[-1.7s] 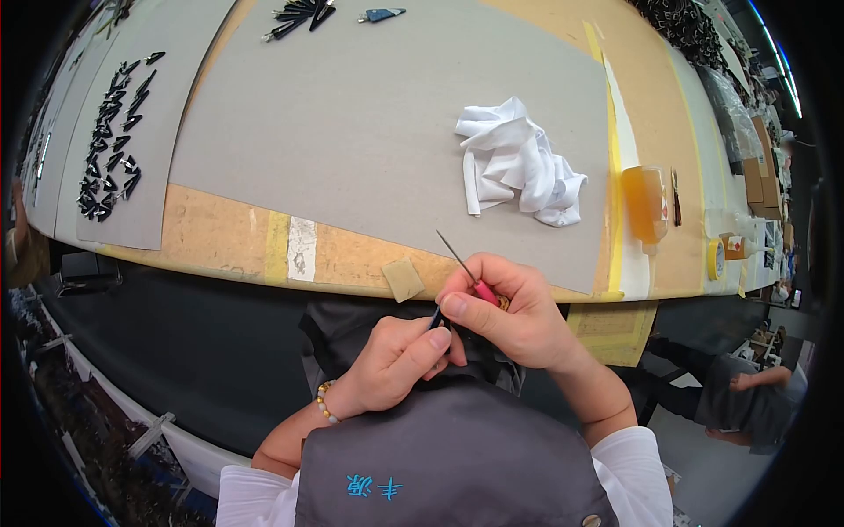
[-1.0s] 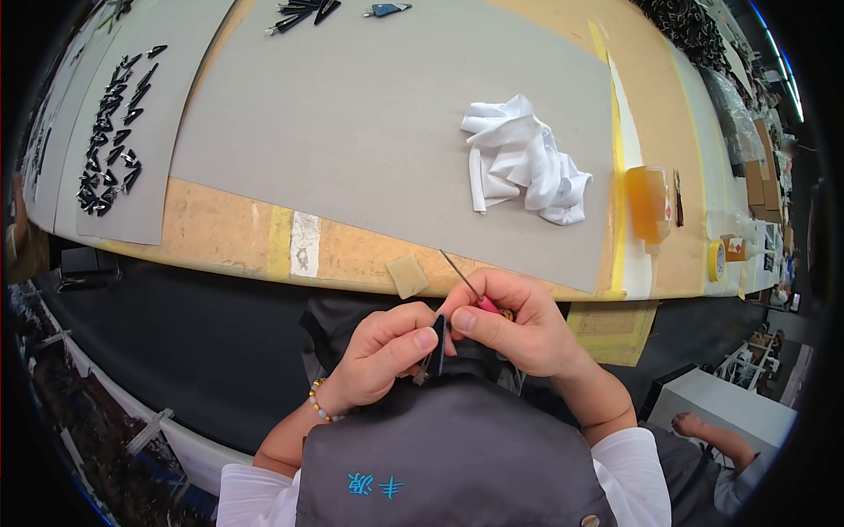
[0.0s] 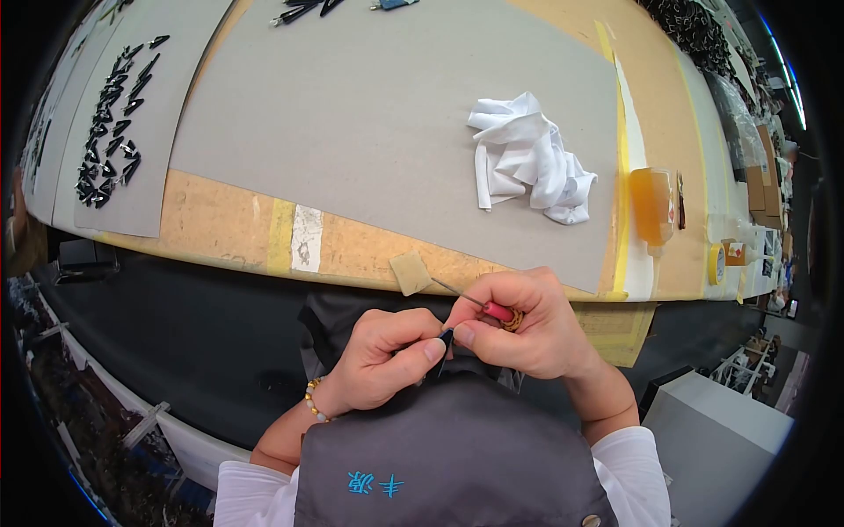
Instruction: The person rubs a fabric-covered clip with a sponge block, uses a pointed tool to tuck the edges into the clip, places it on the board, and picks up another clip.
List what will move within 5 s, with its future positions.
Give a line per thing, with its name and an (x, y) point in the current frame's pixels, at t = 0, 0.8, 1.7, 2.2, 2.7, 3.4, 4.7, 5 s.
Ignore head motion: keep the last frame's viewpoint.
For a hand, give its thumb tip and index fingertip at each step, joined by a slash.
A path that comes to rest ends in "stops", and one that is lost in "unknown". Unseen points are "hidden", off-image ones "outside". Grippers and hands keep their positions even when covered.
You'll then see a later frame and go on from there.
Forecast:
dark fabric-covered triangular clip: (443, 350) (441, 352) (442, 338) (432, 349) (432, 361) (426, 346) (416, 352) (422, 346)
pointed awl with pink handle: (485, 307) (487, 306) (477, 306) (487, 297) (478, 305) (477, 304) (480, 332) (484, 331)
left hand: (437, 347)/(439, 357) (436, 346)/(438, 358) (435, 339)/(430, 354) (430, 335)/(447, 336) (432, 337)/(437, 351) (423, 324)/(431, 333) (411, 328)/(422, 332) (413, 326)/(423, 322)
right hand: (466, 328)/(459, 329) (465, 331)/(460, 327) (464, 328)/(474, 318) (468, 320)/(473, 320) (453, 324)/(449, 323) (476, 306)/(458, 298) (472, 336)/(469, 328) (473, 336)/(469, 322)

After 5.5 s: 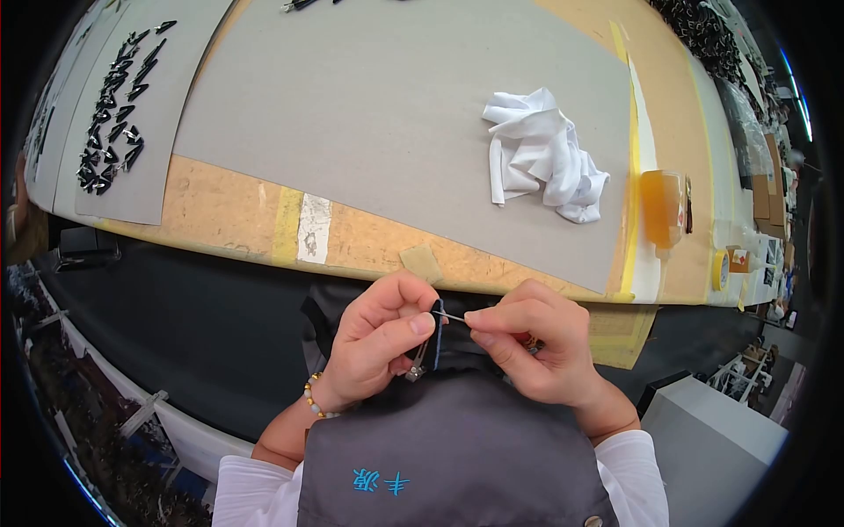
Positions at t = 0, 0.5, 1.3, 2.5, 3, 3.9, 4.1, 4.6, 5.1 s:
pointed awl with pink handle: (493, 328) (490, 331) (486, 335) (483, 342) (488, 327) (499, 339) (500, 339) (500, 344) (490, 340)

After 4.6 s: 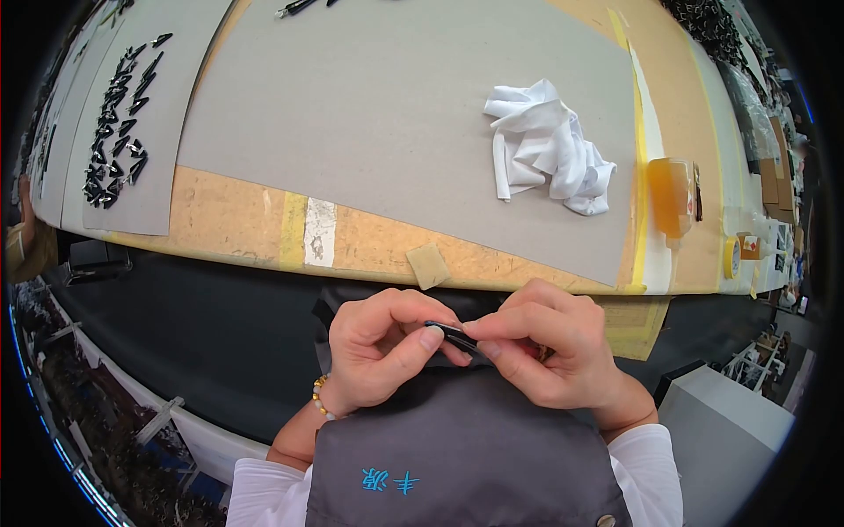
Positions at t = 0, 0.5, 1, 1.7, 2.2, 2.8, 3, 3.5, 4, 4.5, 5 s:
dark fabric-covered triangular clip: (454, 337) (453, 338) (457, 337) (463, 332) (471, 339) (462, 341) (464, 339) (462, 339) (459, 339) (467, 335) (504, 290)
pointed awl with pink handle: (509, 343) (499, 339) (511, 339) (530, 332) (530, 345) (528, 356) (526, 356) (531, 349) (526, 348) (522, 346) (540, 299)
left hand: (431, 331)/(447, 316) (429, 331)/(449, 322) (436, 333)/(454, 321) (435, 337)/(450, 317) (455, 337)/(450, 325) (450, 351)/(448, 326) (443, 342)/(446, 325) (440, 347)/(442, 325) (438, 348)/(441, 327) (425, 326)/(427, 315) (467, 272)/(468, 279)
right hand: (493, 343)/(477, 328) (498, 344)/(477, 331) (497, 342)/(486, 336) (483, 347)/(495, 326) (480, 352)/(487, 338) stops

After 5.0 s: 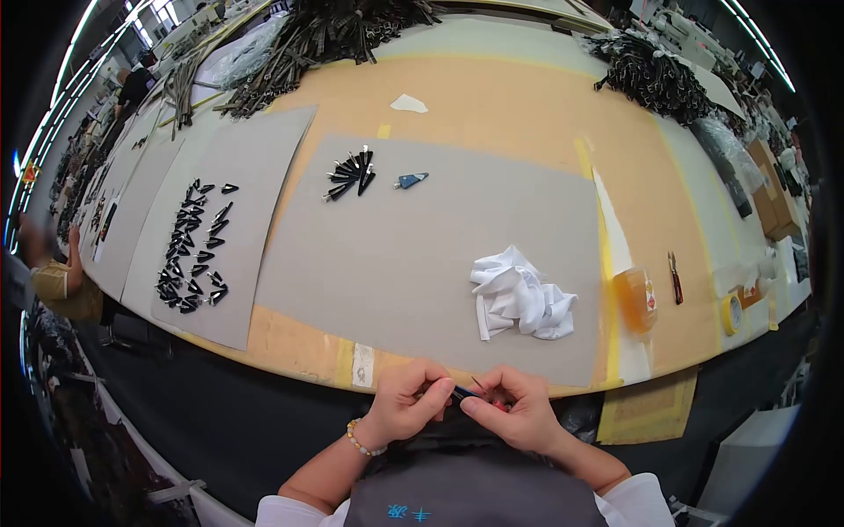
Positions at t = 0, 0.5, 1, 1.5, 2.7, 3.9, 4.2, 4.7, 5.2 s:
dark fabric-covered triangular clip: (463, 394) (395, 170) hidden hidden (393, 169) stops
pointed awl with pink handle: (494, 399) (546, 348) (617, 327) hidden (590, 376) (538, 397) (502, 410) (571, 345) (571, 341)
blue triangular clip: (411, 180) (411, 180) (409, 178) (424, 180) (511, 201) stops
left hand: (447, 386)/(450, 390) (393, 147)/(384, 162) (410, 185)/(409, 174) (433, 182)/(429, 177) (555, 361)/(559, 355) (516, 373)/(522, 370) (507, 372)/(511, 374) (294, 304)/(305, 306) (213, 305)/(207, 300)
right hand: (469, 407)/(475, 396) (529, 339)/(515, 351) (630, 342)/(628, 420) (696, 353)/(671, 426) (564, 381)/(550, 390) (512, 410)/(523, 411) (503, 409)/(513, 408) (568, 338)/(568, 335) (572, 328)/(579, 310)

